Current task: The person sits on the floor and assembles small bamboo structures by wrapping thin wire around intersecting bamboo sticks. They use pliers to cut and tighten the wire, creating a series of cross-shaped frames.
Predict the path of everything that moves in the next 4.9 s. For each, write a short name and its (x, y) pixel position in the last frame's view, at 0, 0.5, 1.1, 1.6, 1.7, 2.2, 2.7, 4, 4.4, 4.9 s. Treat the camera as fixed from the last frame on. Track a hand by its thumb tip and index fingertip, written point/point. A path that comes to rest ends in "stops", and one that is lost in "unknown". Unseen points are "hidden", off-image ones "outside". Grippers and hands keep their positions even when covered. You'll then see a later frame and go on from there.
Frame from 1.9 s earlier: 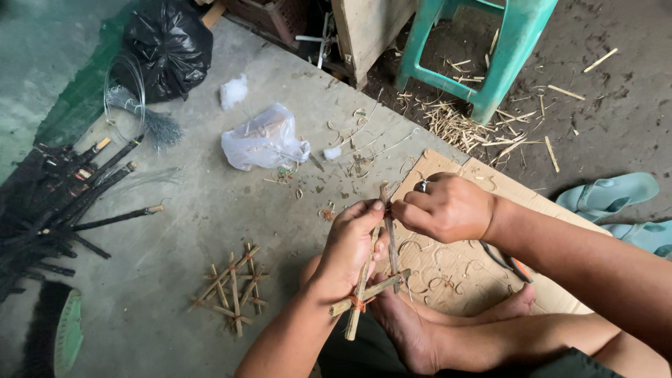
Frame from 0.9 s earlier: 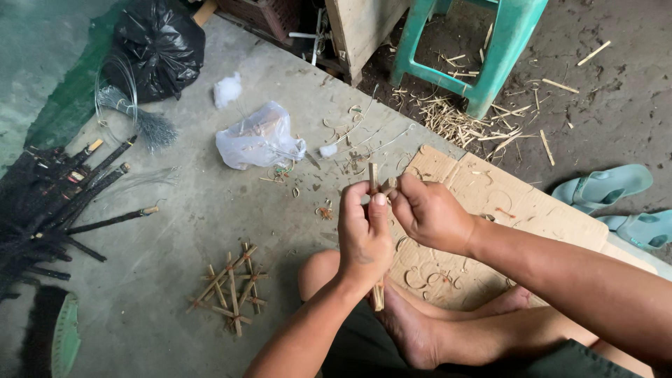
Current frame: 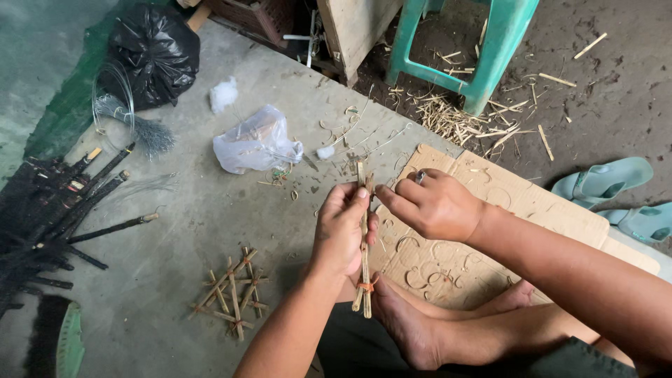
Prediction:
triangular bamboo stick frame: (364, 242) (364, 243) (339, 223) (345, 217) (346, 217) (349, 217) (397, 180) (353, 213) (357, 207) (346, 199)
grey metal pliers: hidden hidden (473, 228) (456, 235) (453, 236) (482, 207) (436, 209) (417, 219) (409, 253) (390, 240)
left hand: (364, 190)/(367, 191) (371, 195)/(372, 193) (344, 183)/(345, 179) (351, 186)/(353, 178) (351, 186)/(353, 180) (354, 185)/(357, 178) (396, 187)/(396, 178) (356, 208)/(359, 200) (356, 204)/(361, 194) (352, 228)/(357, 212)
right hand: (402, 210)/(381, 188) (389, 206)/(385, 193) (482, 245)/(495, 231) (476, 243)/(475, 234) (471, 247)/(469, 241) (488, 241)/(492, 232) (453, 247)/(451, 240) (455, 238)/(422, 190) (429, 289)/(400, 264) (419, 272)/(394, 239)

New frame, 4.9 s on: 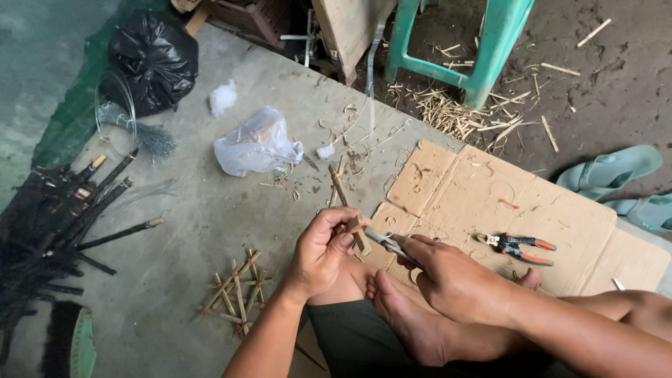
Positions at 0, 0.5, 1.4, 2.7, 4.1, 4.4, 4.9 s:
triangular bamboo stick frame: (345, 205) (351, 215) (365, 216) (355, 223) (376, 228) (353, 253) (345, 256)
grey metal pliers: (391, 245) (385, 242) (411, 292) (390, 248) (401, 288) (417, 239) (408, 239)
long thin wire with hook: (372, 94) (394, 132) hidden hidden (404, 137) hidden hidden
left hand: (352, 234)/(356, 218) (345, 225)/(352, 217) (381, 298)/(373, 249) (357, 241)/(362, 222) (372, 268)/(374, 242) (363, 219)/(376, 224) (374, 214)/(381, 226)
right hand: (420, 276)/(395, 243) (404, 267)/(402, 256) (438, 332)/(420, 321) (406, 275)/(392, 249) (432, 327)/(405, 322) (446, 267)/(420, 233) (451, 262)/(405, 221)

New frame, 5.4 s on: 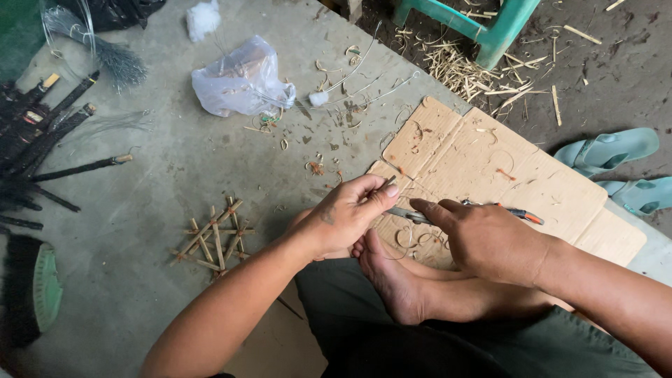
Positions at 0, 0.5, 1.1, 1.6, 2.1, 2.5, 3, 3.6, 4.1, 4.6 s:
triangular bamboo stick frame: (368, 200) (382, 199) (363, 217) (352, 228) (351, 230) (351, 230) (385, 193) (366, 203) (376, 207) (366, 224)
grey metal pliers: (414, 216) (421, 241) (418, 222) (411, 229) (412, 222) (412, 221) (425, 240) (421, 243) (434, 220) (427, 236)
long thin wire with hook: hidden (413, 245) (411, 236) (409, 229) (424, 228) (426, 226) (431, 246) (421, 240) (426, 260) (426, 276)
left hand: (392, 192)/(392, 205) (401, 205)/(400, 203) (393, 191)/(398, 200) (394, 186)/(394, 204) (396, 185)/(397, 198) (396, 184)/(397, 201) (403, 196)/(398, 200) (396, 185)/(396, 194) (403, 192)/(402, 210) (407, 201)/(405, 218)
right hand: (452, 248)/(414, 196) (446, 282)/(424, 271) (455, 248)/(423, 195) (444, 264)/(408, 226) (449, 254)/(419, 202) (450, 247)/(422, 209) (444, 282)/(420, 266) (445, 269)/(423, 251) (473, 247)/(433, 215) (451, 262)/(420, 247)

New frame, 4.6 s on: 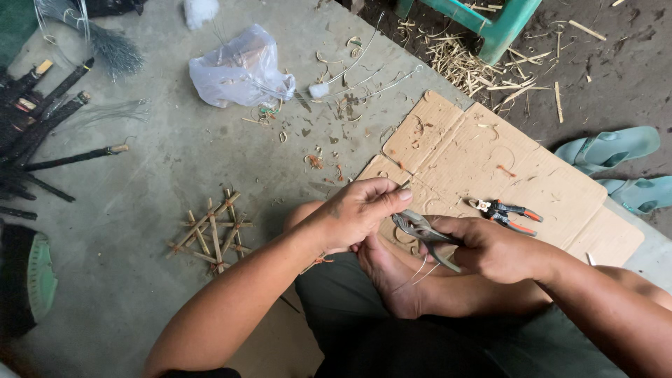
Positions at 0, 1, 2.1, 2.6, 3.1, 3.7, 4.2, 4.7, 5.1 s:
triangular bamboo stick frame: (362, 218) (379, 209) (390, 211) (378, 209) (267, 181) (317, 194) (348, 189) (409, 185) (410, 178)
grey metal pliers: (423, 231) (418, 232) (418, 258) (462, 200) (646, 150) (453, 224) stops
long thin wire with hook: (422, 271) (426, 282) (530, 277) (480, 289) (423, 67) (472, 82) (510, 81) (421, 70) (400, 76)
left hand: (404, 196)/(401, 212) (402, 202)/(400, 221) (402, 224)/(405, 217) (392, 223)/(394, 213) (246, 153)/(259, 137) (260, 148)/(290, 146) (296, 137)/(314, 148) (351, 152)/(367, 161) (365, 156)/(371, 160)
right hand: (447, 257)/(416, 241) (452, 259)/(406, 212) (432, 297)/(405, 276) (489, 229)/(446, 204) (636, 173)/(636, 166) (516, 138)/(498, 124) outside outside outside

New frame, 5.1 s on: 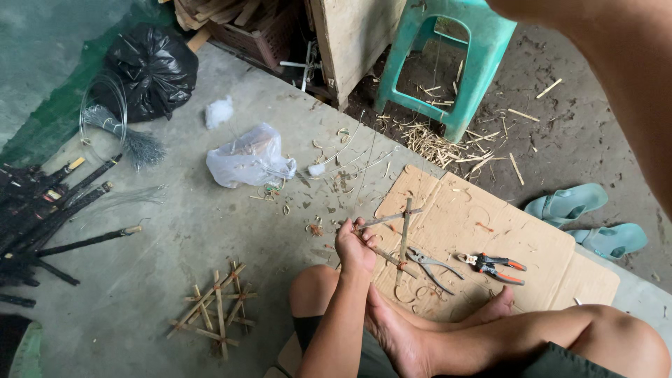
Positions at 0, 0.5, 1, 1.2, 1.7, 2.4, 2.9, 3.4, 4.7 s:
triangular bamboo stick frame: (388, 236) (382, 241) (373, 221) (369, 246) (422, 234) (378, 237) (395, 264) (355, 216) (353, 249)
long thin wire with hook: (370, 147) (371, 149) (376, 104) (395, 109) (371, 130) (370, 140) (351, 148) (346, 140) (293, 123)
left hand: (348, 220)/(353, 223) (330, 229)/(346, 231) (323, 239)/(329, 233) (329, 258)/(335, 240) (345, 183)/(331, 150) (369, 123)/(377, 113) (344, 100)/(343, 98) (346, 105)/(343, 103) (254, 31)/(252, 44)
right hand: (321, 84)/(325, 90) (376, 53)/(380, 64) outside (428, 26)/(422, 31) (376, 97)/(369, 99) (387, 123)/(385, 115) (382, 170)/(373, 150) (328, 180)/(325, 165) (373, 235)/(377, 220)

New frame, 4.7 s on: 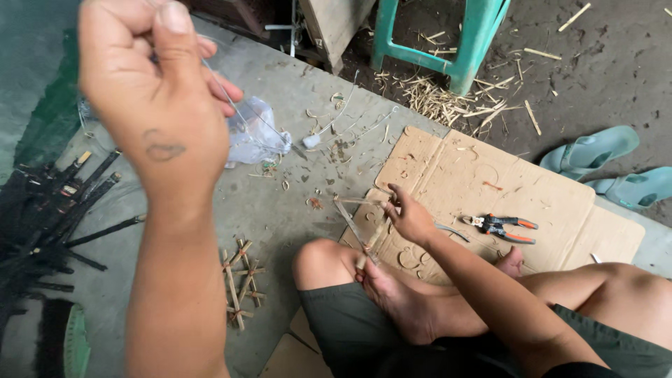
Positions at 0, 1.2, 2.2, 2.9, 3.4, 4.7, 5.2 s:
triangular bamboo stick frame: (363, 223) (379, 147) (326, 217) (340, 218) (339, 224) (352, 222) (351, 218)
long thin wire with hook: (247, 121) hidden (233, 298) (269, 266) (277, 306) (269, 297) (268, 292)
left hand: (168, 18)/(173, 34) (346, 211)/(337, 188) (358, 218)/(364, 219) (375, 219)/(388, 222) (375, 218)/(386, 223) (385, 224)/(387, 236) (386, 224)/(385, 238)
right hand: (382, 208)/(387, 191) (412, 141)/(400, 118) (411, 248)/(398, 240) (432, 246)/(422, 245) (403, 237)/(397, 241) (402, 235)/(399, 225) (403, 236)/(400, 227)

